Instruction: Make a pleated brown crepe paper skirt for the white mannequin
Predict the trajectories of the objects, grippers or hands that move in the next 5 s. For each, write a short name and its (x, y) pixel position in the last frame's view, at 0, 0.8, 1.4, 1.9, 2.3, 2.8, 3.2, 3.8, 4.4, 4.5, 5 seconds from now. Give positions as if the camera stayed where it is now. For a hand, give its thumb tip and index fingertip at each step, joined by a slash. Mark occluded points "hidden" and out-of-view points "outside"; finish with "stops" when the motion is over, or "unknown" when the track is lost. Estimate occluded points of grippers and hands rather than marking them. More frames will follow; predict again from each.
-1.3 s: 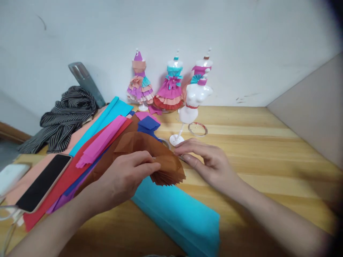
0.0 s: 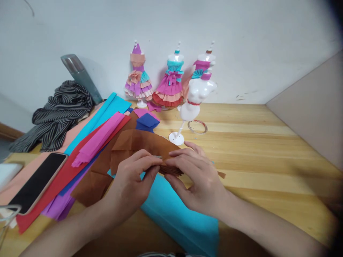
pleated brown crepe paper strip: (155, 146) (157, 146) (158, 147) (158, 146) (161, 149) (163, 151) stops
left hand: (158, 165)/(167, 165) (156, 169)/(161, 175) (163, 174)/(164, 170) (164, 176)/(166, 170) (162, 174)/(163, 173) (163, 175)/(165, 173) (161, 180)/(164, 176) (160, 175)/(163, 177) (158, 173)/(158, 178) stops
right hand: (169, 172)/(165, 168) (174, 168)/(168, 167) (172, 170)/(168, 173) (171, 172)/(168, 174) (181, 165)/(175, 154) (179, 181)/(172, 158) (178, 179)/(169, 171) (174, 175)/(173, 176) (177, 175)/(179, 179) (176, 175)/(179, 179) (175, 173)/(177, 176)

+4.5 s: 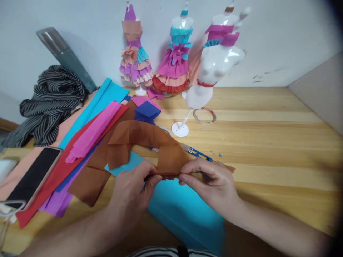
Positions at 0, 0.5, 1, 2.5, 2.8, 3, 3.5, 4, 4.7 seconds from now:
pleated brown crepe paper strip: (163, 146) (163, 146) (162, 148) (160, 148) (159, 149) (160, 148) (153, 148) (150, 143) (146, 143)
left hand: (157, 172)/(157, 178) (157, 171)/(156, 179) (155, 174)/(157, 182) (152, 173)/(153, 172) (154, 172)/(153, 173) (154, 172)/(156, 175) (157, 178)/(161, 184) (148, 178)/(151, 178) (136, 166)/(138, 166)
right hand: (179, 174)/(182, 179) (177, 171)/(180, 175) (179, 172)/(185, 175) (181, 169)/(178, 171) (178, 168)/(181, 171) (180, 165)/(184, 170) (167, 157)/(163, 155) (157, 132)/(152, 131) (181, 156)/(177, 152)

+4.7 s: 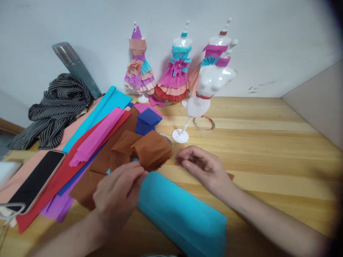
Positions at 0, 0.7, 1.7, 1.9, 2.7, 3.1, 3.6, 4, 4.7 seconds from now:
pleated brown crepe paper strip: (149, 148) (154, 152) (159, 157) (160, 157) stops
left hand: (140, 170)/(141, 170) (147, 185)/(150, 180) (155, 180)/(155, 187) (154, 180)/(155, 187) (153, 179)/(155, 184) (152, 178)/(153, 184) (151, 178)/(158, 176) (150, 175)/(154, 176) (147, 180)/(154, 174)
right hand: (182, 161)/(178, 158) (174, 185)/(178, 152) (175, 187)/(171, 177) (176, 185)/(172, 177) (174, 178)/(175, 180) (173, 174)/(178, 176) (175, 174)/(179, 175) (176, 174)/(177, 172) (179, 168)/(177, 169)

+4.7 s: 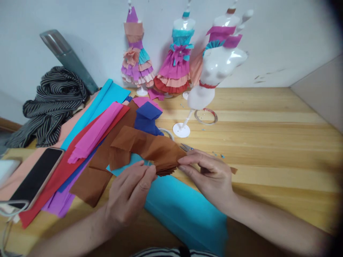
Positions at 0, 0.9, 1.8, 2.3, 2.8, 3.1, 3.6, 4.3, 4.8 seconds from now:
pleated brown crepe paper strip: (159, 149) (159, 157) (166, 164) (163, 150) stops
left hand: (147, 176)/(154, 170) (156, 176)/(159, 181) (163, 195)/(165, 206) (152, 192)/(157, 190) unknown
right hand: (180, 163)/(178, 164) (178, 163)/(181, 167) (187, 159)/(178, 140) (180, 143)/(173, 122) (188, 144)/(179, 129) (186, 169)/(181, 142) (179, 169)/(176, 162) (178, 170)/(176, 169) (177, 169)/(181, 174)

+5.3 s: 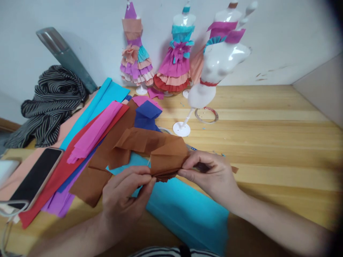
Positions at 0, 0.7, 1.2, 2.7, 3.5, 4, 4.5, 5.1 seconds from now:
left hand: (151, 175)/(153, 182) (150, 175)/(156, 169) (148, 174)/(154, 172) (151, 174)/(159, 168) (153, 174)/(158, 175) (153, 175)/(158, 179) stops
right hand: (176, 170)/(184, 173) (180, 167)/(179, 169) (179, 166)/(182, 170) (180, 166)/(179, 167) (179, 167)/(184, 172) (180, 168)/(185, 173) (179, 168)/(184, 171) (180, 166)/(179, 167)

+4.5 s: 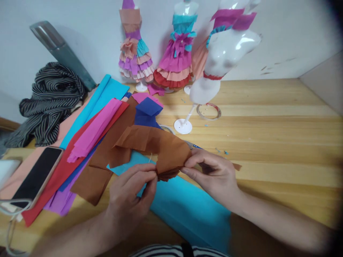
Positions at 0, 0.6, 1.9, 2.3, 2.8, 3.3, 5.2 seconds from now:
pleated brown crepe paper strip: (166, 147) (166, 147) (151, 143) (147, 143) (145, 145) (165, 154) (164, 154)
blue thread snips: (194, 146) (194, 146) (197, 149) (197, 153) (192, 160) (210, 168) (194, 168)
left hand: (152, 174)/(158, 179) (153, 179)/(159, 179) (140, 159)/(146, 160) (140, 154)/(133, 157) (141, 160)/(140, 163) (156, 192)/(164, 189) (158, 208)/(167, 196)
right hand: (181, 167)/(186, 170) (181, 164)/(180, 166) (203, 153)/(208, 155) (216, 154)/(210, 156) (199, 159)/(193, 158) (212, 169)/(212, 172) (196, 164)/(210, 173)

